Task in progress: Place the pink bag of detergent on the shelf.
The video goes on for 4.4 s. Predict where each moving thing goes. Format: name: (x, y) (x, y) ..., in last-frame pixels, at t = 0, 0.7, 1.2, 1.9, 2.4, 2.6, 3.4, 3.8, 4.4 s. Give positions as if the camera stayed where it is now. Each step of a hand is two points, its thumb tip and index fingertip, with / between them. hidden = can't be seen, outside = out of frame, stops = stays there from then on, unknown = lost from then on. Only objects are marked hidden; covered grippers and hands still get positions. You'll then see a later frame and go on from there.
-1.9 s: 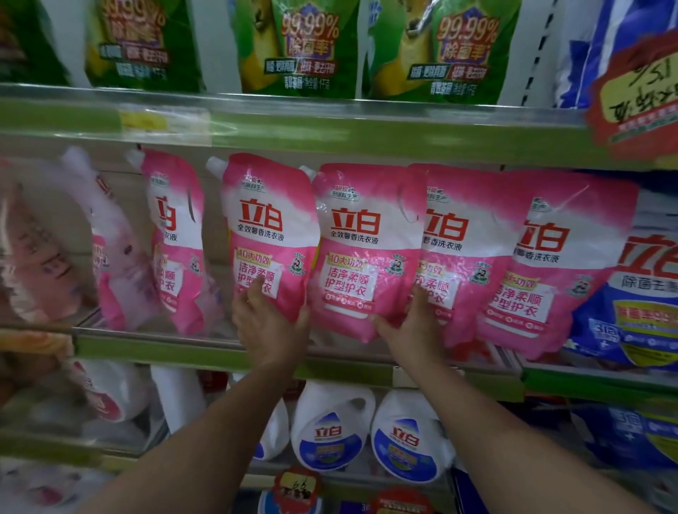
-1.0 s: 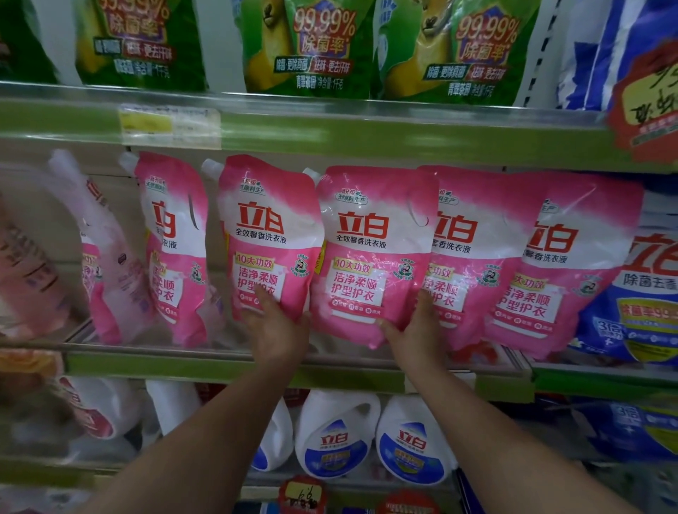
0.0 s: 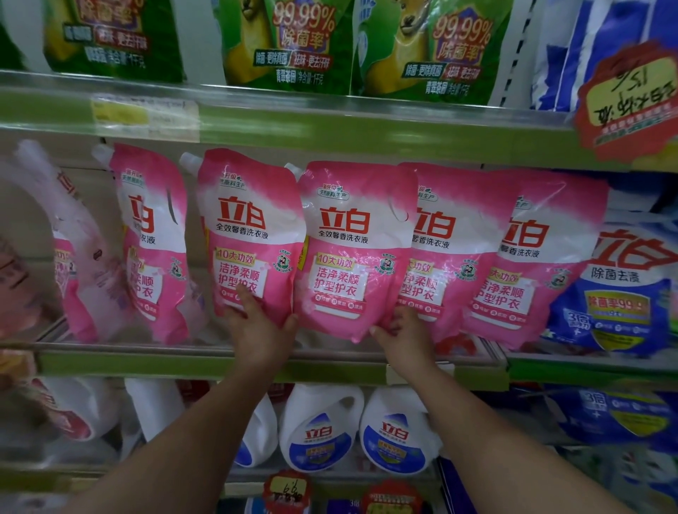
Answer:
pink detergent pouch: (252, 233) (253, 234) (253, 234) (259, 247) stops
left hand: (297, 311)/(234, 284) (293, 313)/(234, 285) (295, 314)/(236, 287) (316, 333)/(273, 296) (316, 340)/(275, 303) (330, 337)/(293, 301) (503, 347)/(474, 305) (539, 352)/(505, 308) (450, 338)/(416, 297)
right hand: (370, 326)/(382, 319) (367, 322)/(379, 320) (367, 322)/(380, 320) (363, 302)/(388, 283) (363, 311)/(385, 294) (374, 312)/(394, 300) (543, 333)/(557, 332) (587, 336)/(602, 333) (509, 316)/(528, 312)

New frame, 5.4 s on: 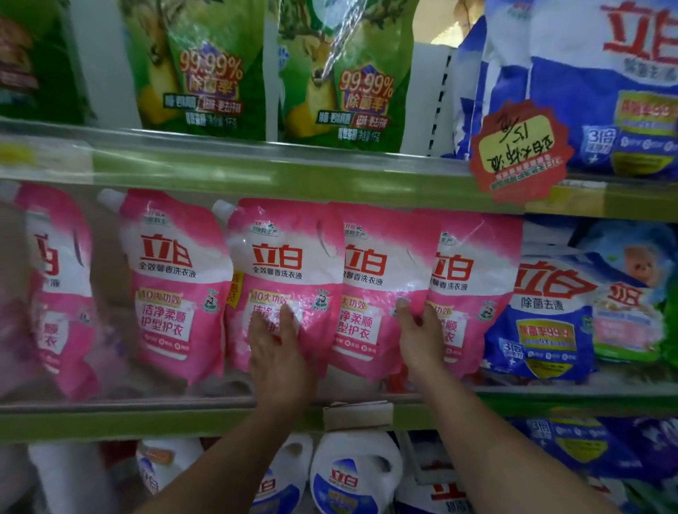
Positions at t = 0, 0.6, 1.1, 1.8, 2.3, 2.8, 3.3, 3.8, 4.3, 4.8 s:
pink detergent pouch: (381, 288) (384, 292) (380, 293) (382, 292) (382, 294) (379, 291) (390, 290) (393, 288) (399, 294) (402, 293)
pink detergent pouch: (471, 288) (471, 288) (477, 285) (460, 285) (432, 248) (426, 221) (382, 208) stops
left hand: (314, 351)/(277, 298) (300, 344)/(270, 295) (341, 334)/(302, 303) (392, 368)/(344, 329) (376, 367)/(332, 326) (378, 360)/(327, 325) (389, 373)/(342, 332) (380, 359)/(341, 313) (390, 364)/(358, 323) (366, 352)/(340, 338)
right hand: (403, 299)/(400, 301) (411, 304)/(405, 304) (462, 302)/(461, 313) (440, 326)/(460, 318) (425, 301)/(414, 310) (440, 302)/(426, 307) (409, 324)/(409, 314) (417, 316)/(413, 306) (428, 312)/(426, 309) (447, 297)/(459, 299)

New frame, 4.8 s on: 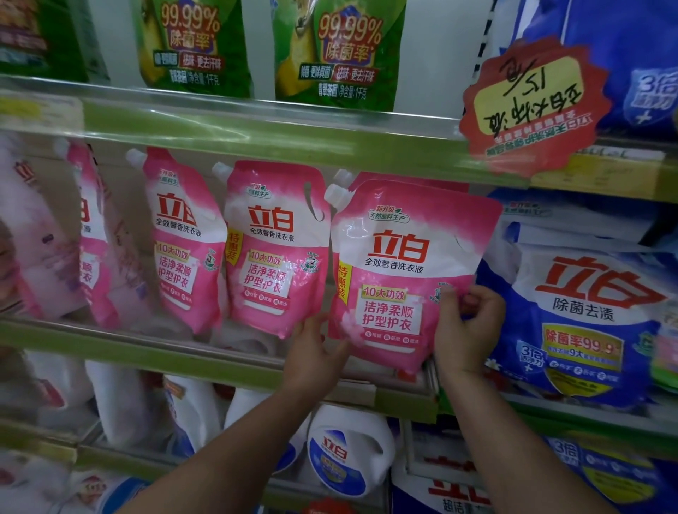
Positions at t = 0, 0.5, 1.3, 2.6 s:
pink detergent pouch: (189, 240) (189, 240) (183, 228) (179, 218)
left hand: (355, 331)/(334, 312) (277, 330)/(249, 311) (228, 304)/(166, 270) (225, 273)/(177, 259)
right hand: (451, 285)/(464, 288) (292, 321)/(305, 311) (206, 280)/(214, 265) (271, 304)/(292, 286)

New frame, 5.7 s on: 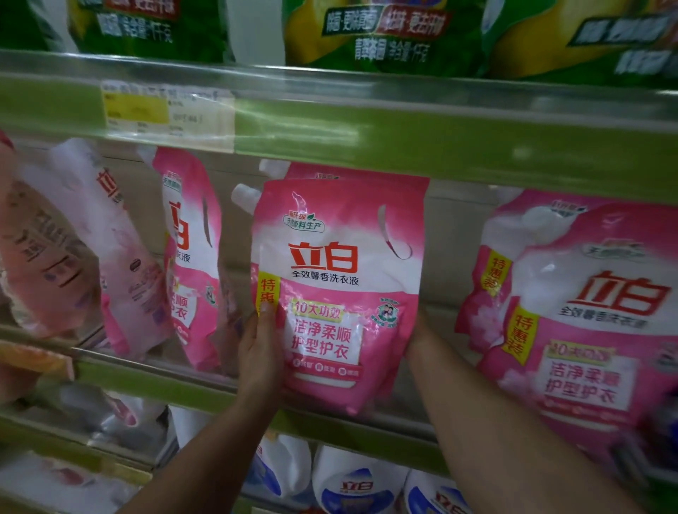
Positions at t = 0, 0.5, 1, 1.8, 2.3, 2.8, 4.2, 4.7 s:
pink detergent pouch: (355, 175) (421, 179) (420, 176) (414, 170) stops
pink detergent pouch: (334, 288) (376, 290) (374, 290) (400, 289) (397, 293) (401, 292) (411, 291) (411, 291)
left hand: (265, 297)/(285, 301) (306, 295)/(322, 292) (323, 288)/(331, 293) (334, 283)/(352, 305) (334, 301)/(352, 311) (355, 316)/(349, 302) (292, 361)/(266, 327) (283, 383)/(255, 346)

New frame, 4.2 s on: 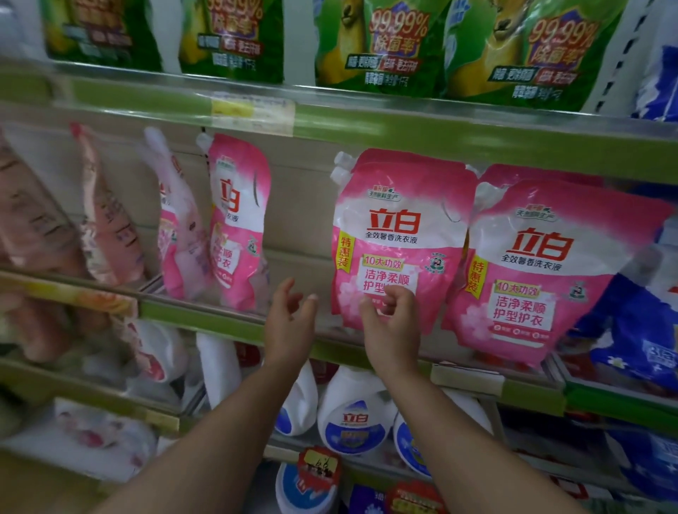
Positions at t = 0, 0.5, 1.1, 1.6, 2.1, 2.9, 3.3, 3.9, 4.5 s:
pink detergent pouch: (180, 220) (180, 220) (180, 220) (130, 201) (159, 199) (201, 191) (206, 195) (209, 191) (234, 184)
pink detergent pouch: (239, 220) (239, 220) (239, 220) (248, 221) (261, 226) (278, 230) (281, 231) (272, 225) (265, 224)
left hand: (312, 295)/(292, 274) (307, 306)/(285, 284) (219, 273)/(210, 259) (185, 261)/(163, 245) (204, 258)/(185, 242) (241, 235)/(212, 226) (201, 228)/(185, 229) (224, 222)/(214, 213) (249, 233)/(237, 218)
right hand: (364, 295)/(382, 287) (344, 305)/(365, 294) (244, 271)/(292, 256) (252, 254)/(264, 248) (285, 256)/(283, 249) (300, 266)/(308, 255) (300, 268)/(304, 256) (277, 277)/(287, 258) (276, 268)/(287, 249)

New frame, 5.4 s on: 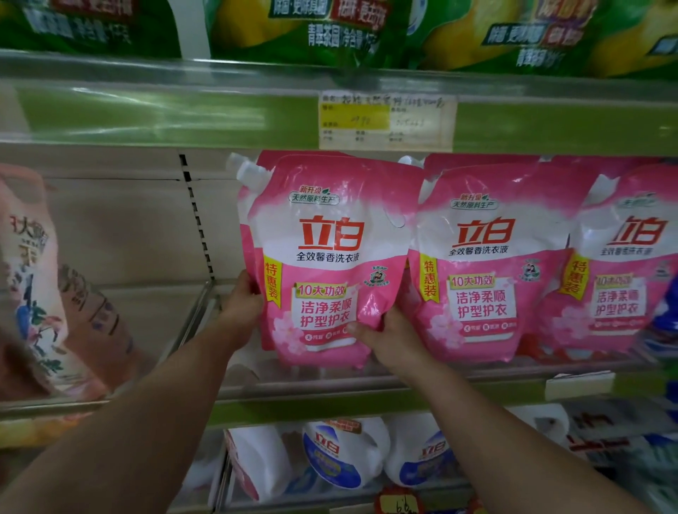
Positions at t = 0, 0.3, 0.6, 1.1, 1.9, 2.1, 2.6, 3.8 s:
pink detergent pouch: (248, 233) (251, 237) (255, 250) (258, 263) stops
peach floral detergent pouch: (51, 297) (51, 297) (51, 297) (51, 297) (51, 297) (51, 297) (51, 297) (57, 270)
left hand: (279, 285)/(278, 274) (277, 287)/(280, 280) (279, 288)/(286, 286) (246, 289)/(263, 300) (252, 288)/(281, 305) (256, 309)/(274, 321) (174, 370)/(189, 381) outside
right hand: (345, 320)/(351, 298) (346, 320)/(351, 301) (347, 319)/(349, 301) (366, 301)/(356, 302) (360, 304)/(354, 304) (360, 315)/(375, 296) (273, 343)/(294, 320) (39, 371)/(107, 323)

